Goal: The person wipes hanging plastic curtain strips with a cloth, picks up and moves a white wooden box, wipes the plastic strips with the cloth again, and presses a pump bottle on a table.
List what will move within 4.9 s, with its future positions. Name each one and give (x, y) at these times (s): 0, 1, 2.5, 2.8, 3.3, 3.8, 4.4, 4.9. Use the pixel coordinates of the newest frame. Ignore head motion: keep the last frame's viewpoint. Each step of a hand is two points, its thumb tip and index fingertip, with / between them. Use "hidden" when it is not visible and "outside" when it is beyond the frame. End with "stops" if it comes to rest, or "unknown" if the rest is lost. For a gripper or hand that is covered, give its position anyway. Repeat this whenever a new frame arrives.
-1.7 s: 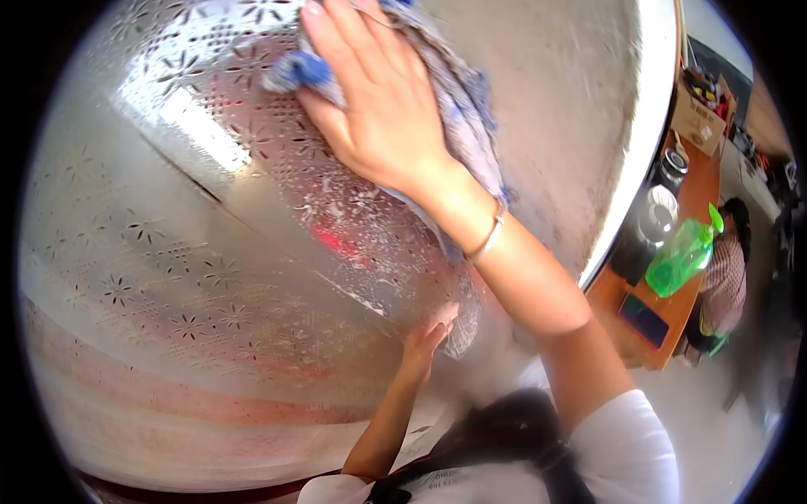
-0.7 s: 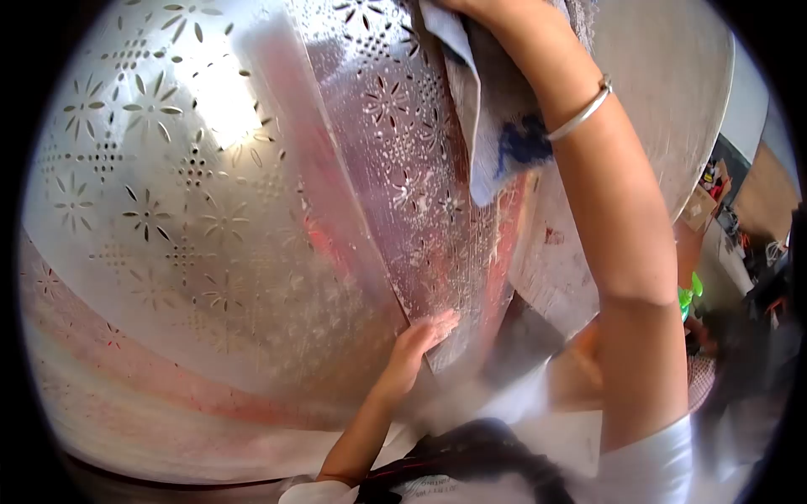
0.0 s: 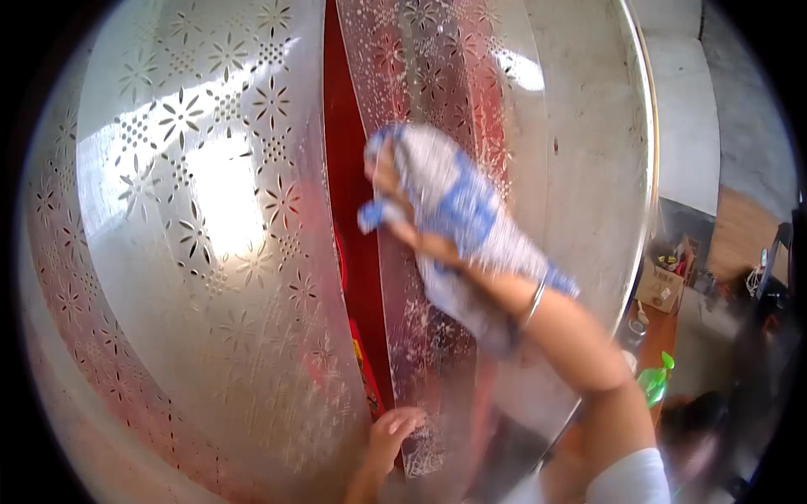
blue and white cloth: (451, 214) (474, 404) (482, 456) (469, 466) (472, 472) outside hidden hidden
clear floral plastic curtain strip: (435, 239) (418, 254) (431, 404) (421, 396) (416, 382) (437, 434) stops
left hand: (411, 417)/(416, 409) (439, 425)/(444, 405) (452, 453)/(459, 448) (447, 460)/(451, 454) (444, 462)/(446, 452) outside/(440, 498) unknown
right hand: (394, 210)/(382, 155) (469, 394)/(483, 362) (480, 448)/(466, 461) (472, 463)/(456, 466) (480, 466)/(463, 472) outside unknown

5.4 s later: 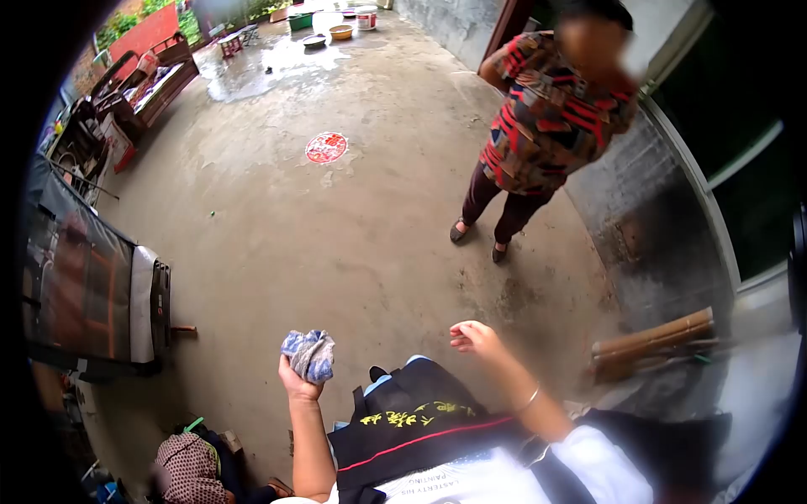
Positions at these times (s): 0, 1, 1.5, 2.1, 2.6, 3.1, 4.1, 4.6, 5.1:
blue and white cloth: (309, 354) (204, 255) (204, 290) (236, 300) (205, 342) (117, 369) (79, 405) (89, 447) (98, 469)
left hand: (288, 342)/(304, 329) (189, 258)/(195, 245) (192, 304)/(191, 292) (231, 321)/(222, 310) (205, 363)/(194, 354) (115, 386)/(111, 373) (82, 417)/(76, 407) (94, 459)/(87, 450) (103, 481)/(99, 474)
right hand: (462, 322)/(452, 327) (196, 22)/(171, 48) (109, 53)/(99, 76) (105, 89)/(112, 101) (85, 245)/(91, 252) (104, 342)/(110, 347) (67, 395)/(70, 398) (65, 401)/(67, 403) unknown

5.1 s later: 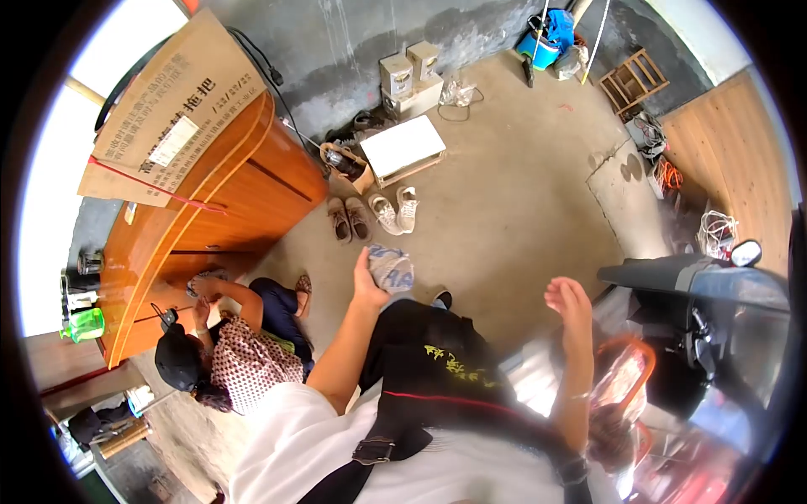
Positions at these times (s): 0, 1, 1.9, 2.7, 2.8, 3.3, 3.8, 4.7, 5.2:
blue and white cloth: (390, 270) (385, 259) (417, 288) (419, 292) (412, 293) (371, 369) hidden hidden hidden
white wooden box: (403, 150) (403, 150) (398, 146) (459, 126) (458, 132) (352, 269) (247, 465) outside outside
left hand: (368, 243)/(394, 244) (367, 255)/(378, 251) (399, 291)/(409, 289) (397, 297)/(404, 290) (391, 301)/(397, 294) (372, 365)/(378, 355) unknown
right hand: (567, 281)/(557, 277) (450, 154)/(448, 161) (425, 144)/(422, 147) (500, 129)/(497, 130) (511, 129)/(505, 131) (409, 207)/(400, 209) (265, 444)/(253, 441) outside outside

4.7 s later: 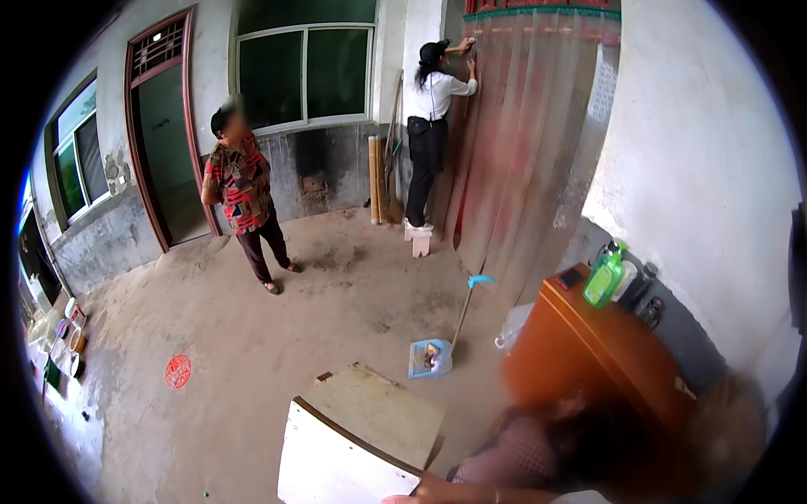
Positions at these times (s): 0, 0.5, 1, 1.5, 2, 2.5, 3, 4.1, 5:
blue and white cloth: hidden hidden hidden hidden (379, 229) (414, 240) (427, 246) (482, 219) (571, 178)
white wooden box: (357, 444) (332, 334) (348, 235) (384, 207) (443, 224) (475, 277) (480, 300) (481, 306) (481, 306)
right hand: (385, 498)/(373, 468) (338, 366)/(338, 355) (339, 259)/(343, 249) (388, 206)/(395, 214) (439, 223)/(444, 231) (468, 283)/(468, 283) (475, 313)/(476, 313) (487, 222)/(487, 225) (581, 179)/(580, 181)

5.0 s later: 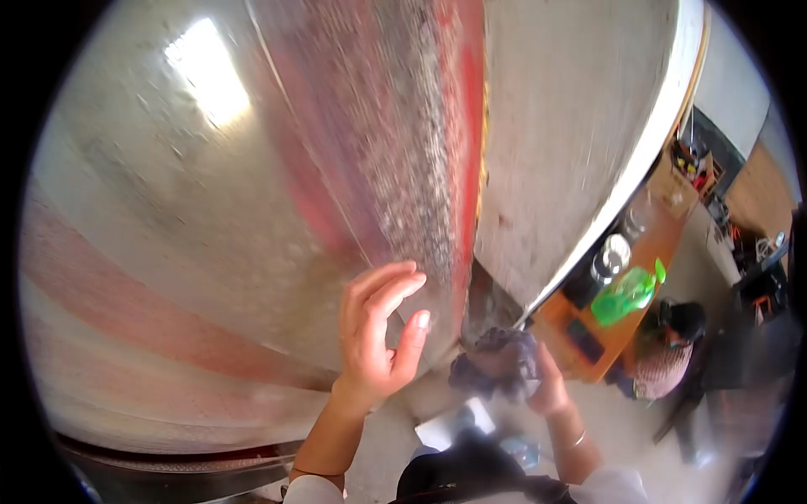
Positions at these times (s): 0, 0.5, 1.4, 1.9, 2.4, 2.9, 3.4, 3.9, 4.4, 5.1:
clear floral plastic curtain strip: (385, 164) (385, 164) hidden outside outside outside outside outside outside outside

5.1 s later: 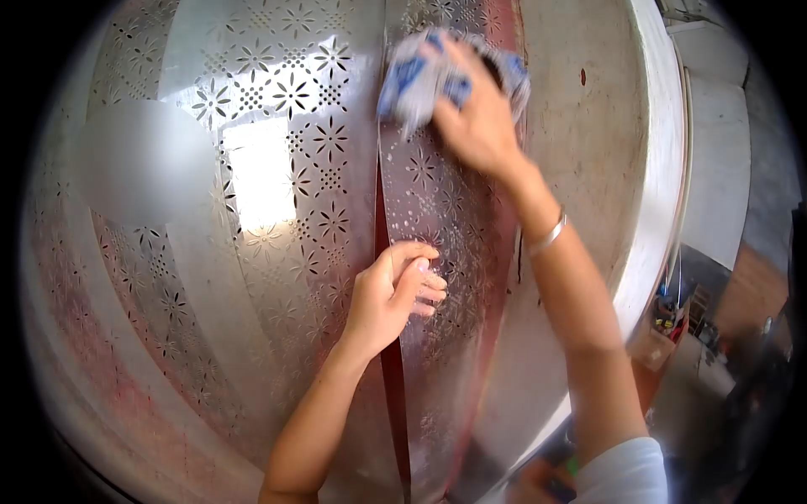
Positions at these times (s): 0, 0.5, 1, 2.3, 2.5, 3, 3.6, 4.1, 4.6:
blue and white cloth: (441, 78) (402, 66) (442, 314) (486, 242) (494, 228) (468, 372) (466, 288) (469, 371) (451, 363)
clear floral plastic curtain strip: (448, 227) (444, 273) (443, 258) (436, 327) (426, 340) (427, 327) (430, 356) (430, 356) (417, 361)
left hand: (421, 257)/(428, 250) (407, 256)/(415, 250) (415, 345)/(419, 330) (413, 381)/(424, 378) (416, 385)/(428, 382) (417, 381)/(428, 375) (423, 387)/(434, 382) (422, 389)/(430, 379) (422, 422)/(428, 414)
right hand: (440, 92)/(427, 46) (418, 61)/(426, 14) (432, 341)/(414, 300) (433, 136)/(440, 91) (431, 222)/(439, 177) (458, 379)/(464, 347) (463, 282)/(477, 242) (450, 378)/(463, 347) (438, 374)/(449, 341)

